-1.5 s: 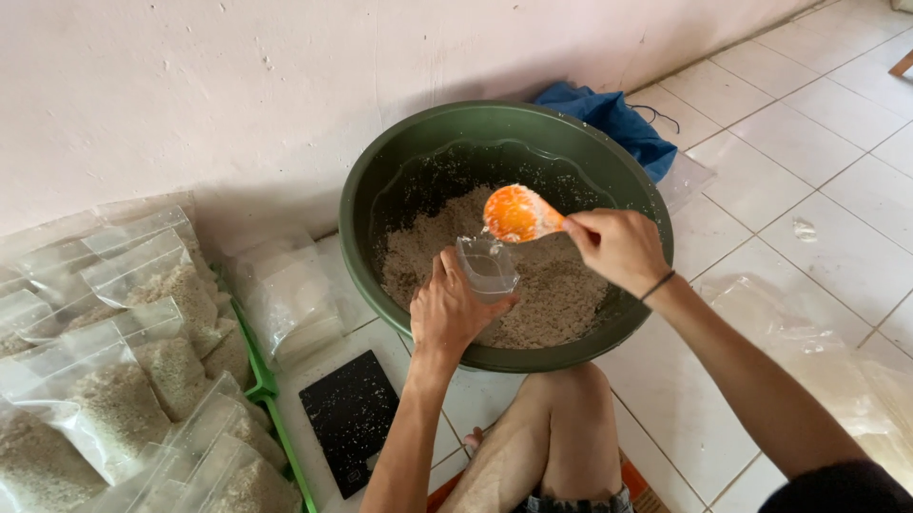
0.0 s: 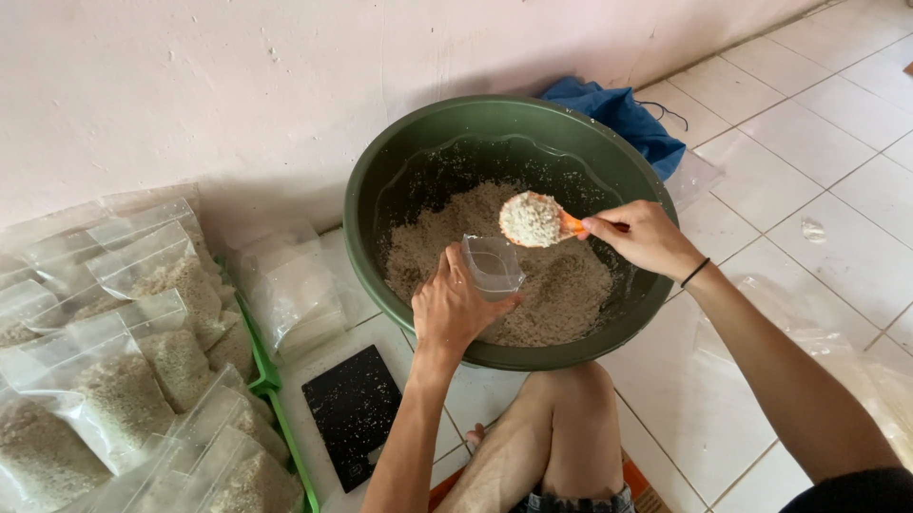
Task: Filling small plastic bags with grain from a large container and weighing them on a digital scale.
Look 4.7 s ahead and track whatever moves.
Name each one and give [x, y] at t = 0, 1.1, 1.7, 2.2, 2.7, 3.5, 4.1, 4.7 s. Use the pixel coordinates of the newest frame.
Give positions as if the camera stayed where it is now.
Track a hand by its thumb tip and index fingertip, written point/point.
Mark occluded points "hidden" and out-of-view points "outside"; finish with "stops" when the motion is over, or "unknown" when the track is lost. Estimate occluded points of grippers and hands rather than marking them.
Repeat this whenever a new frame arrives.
orange plastic spoon: [553, 224] [525, 242] [519, 237] [577, 269] [571, 297] [548, 220] [524, 244] [521, 245]
right hand: [591, 221]/[586, 226] [558, 246]/[556, 244] [561, 246]/[565, 246] [592, 249]/[602, 260] [582, 287]/[605, 293] [587, 224]/[578, 224] [557, 249]/[549, 239] [555, 250]/[550, 245]

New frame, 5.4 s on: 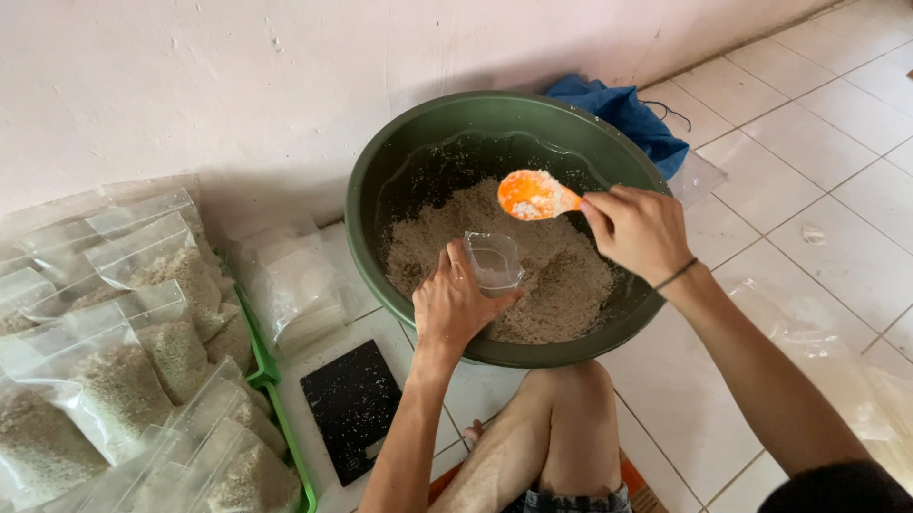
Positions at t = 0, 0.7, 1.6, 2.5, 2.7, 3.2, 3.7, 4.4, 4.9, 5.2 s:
orange plastic spoon: [552, 198] [557, 282] [559, 220] [533, 241] [533, 241] [530, 238] [556, 290] [619, 277] stops
small clear zip bag of grain: [492, 265] [493, 264] [497, 265] [499, 272] [500, 272] [498, 269] [502, 272] [495, 280] [482, 293] [477, 285]
left hand: [518, 296]/[460, 250] [518, 297]/[462, 251] [519, 300]/[467, 251] [520, 298]/[464, 248] [519, 297]/[465, 247] [518, 299]/[466, 250] [502, 314]/[471, 255] [456, 268]/[460, 267] [445, 294]/[446, 292] [443, 281]/[444, 278]
right hand: [589, 203]/[588, 205] [582, 273]/[600, 285] [604, 213]/[602, 244] [567, 248]/[568, 250] [566, 247]/[566, 252] [564, 252]/[563, 246] [584, 288]/[590, 288] [536, 260]/[539, 264] [519, 277]/[525, 282] [511, 277]/[517, 281]

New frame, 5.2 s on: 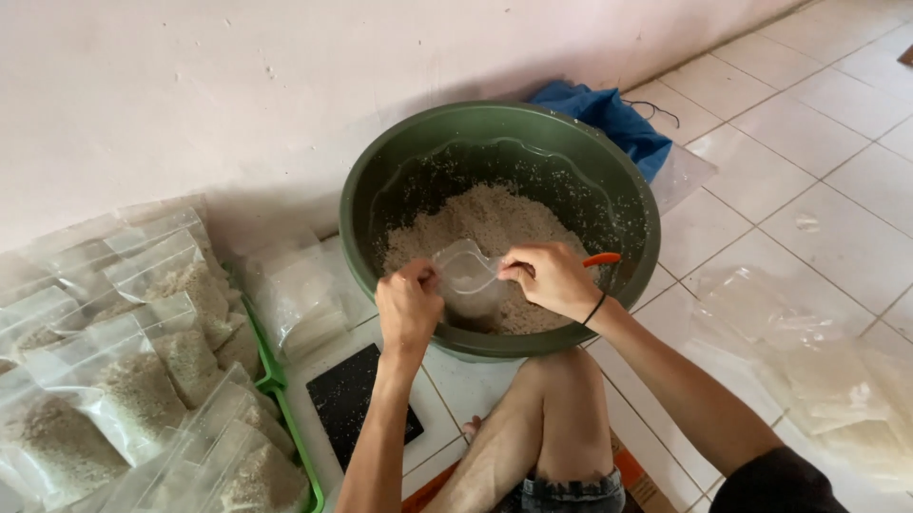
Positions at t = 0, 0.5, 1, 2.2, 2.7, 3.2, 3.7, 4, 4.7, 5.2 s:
orange plastic spoon: [591, 261] [591, 261] [553, 284] [542, 255] [516, 219] [499, 237] [497, 240] [526, 201] [533, 277] [544, 222]
small clear zip bag of grain: [468, 281] [470, 263] [470, 262] [474, 262] stops
left hand: [435, 279]/[436, 276] [483, 308]/[444, 240] [495, 293]/[445, 247] [496, 300]/[449, 251] stops
right hand: [498, 271]/[505, 275] [490, 277]/[491, 274] [578, 264]/[594, 266] [574, 242]/[567, 256] [552, 217]/[555, 241] [532, 239]/[532, 242] [538, 247]/[523, 241] [555, 213]/[544, 207] [556, 269]/[569, 280] [579, 221]/[566, 229]

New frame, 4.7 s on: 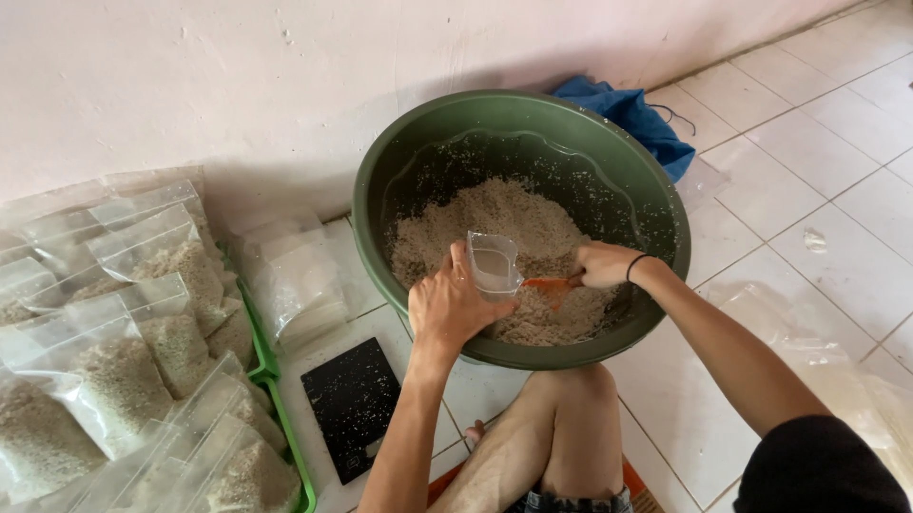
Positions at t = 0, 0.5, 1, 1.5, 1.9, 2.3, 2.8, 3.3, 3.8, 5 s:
orange plastic spoon: [553, 284] [571, 227] [544, 236] [531, 245] [544, 230] [550, 305] stops
small clear zip bag of grain: [494, 268] [496, 269] [500, 272] [499, 271] [495, 270] [502, 278] [495, 283] [493, 291] [434, 245] [312, 413]
left hand: [511, 308]/[461, 256] [518, 308]/[465, 253] [520, 308]/[468, 250] [518, 306]/[466, 249] [520, 308]/[464, 250] [498, 316]/[475, 255] [462, 274]/[459, 276] [457, 294]/[451, 299] [374, 253]/[370, 248] [272, 434]/[271, 418]
right hand: [576, 277]/[590, 289] [608, 230]/[592, 235] [578, 240]/[566, 244] [573, 257]/[564, 249] [585, 241]/[573, 236] [564, 303]/[559, 290] [528, 280]/[532, 282] [525, 274]/[540, 277] [493, 194]/[492, 196] [347, 371]/[347, 373]

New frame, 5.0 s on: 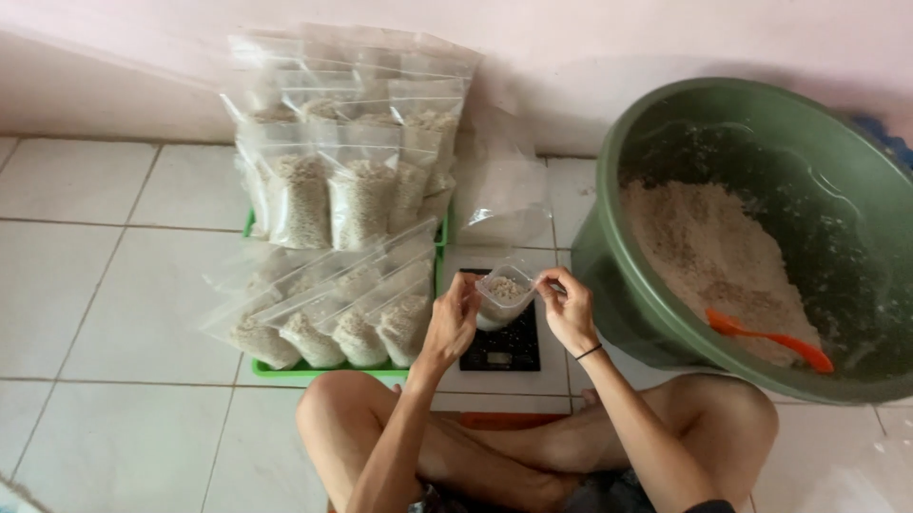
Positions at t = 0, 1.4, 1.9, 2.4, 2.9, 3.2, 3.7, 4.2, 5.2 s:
left hand: [475, 295]/[479, 282] [460, 308]/[468, 302] [462, 314]/[472, 296] [464, 319]/[470, 283] [515, 314]/[504, 265] [509, 296]/[503, 281] [488, 281]/[487, 280] [495, 285]/[492, 283] [488, 281]/[488, 284]
right hand: [537, 282]/[537, 283] [552, 285]/[546, 280] [551, 285]/[543, 281] [542, 285]/[540, 274] [514, 310]/[529, 267] [515, 293]/[527, 283] stops

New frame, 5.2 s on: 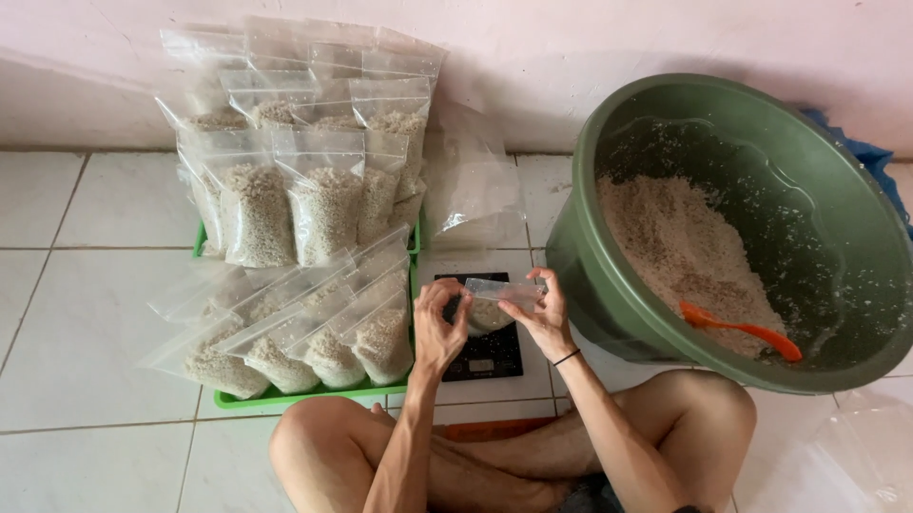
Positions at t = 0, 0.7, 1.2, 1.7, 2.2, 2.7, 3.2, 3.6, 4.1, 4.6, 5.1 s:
left hand: [470, 295]/[470, 298] [481, 299]/[478, 306] [490, 307]/[487, 303] [488, 303]/[483, 307] [485, 303]/[480, 306] [488, 304]/[481, 305] [468, 297]/[461, 298] [486, 304]/[477, 301] [486, 302]/[481, 302] [509, 338]/[467, 287] [502, 333]/[461, 295]
right hand: [498, 305]/[523, 277] [485, 305]/[519, 289] [487, 306]/[516, 285] [503, 302]/[537, 280] [512, 303]/[543, 283] [518, 302]/[544, 279] [522, 300]/[546, 269] [496, 306]/[523, 263] [505, 310]/[530, 273] [517, 317]/[519, 301] [508, 326]/[515, 300]

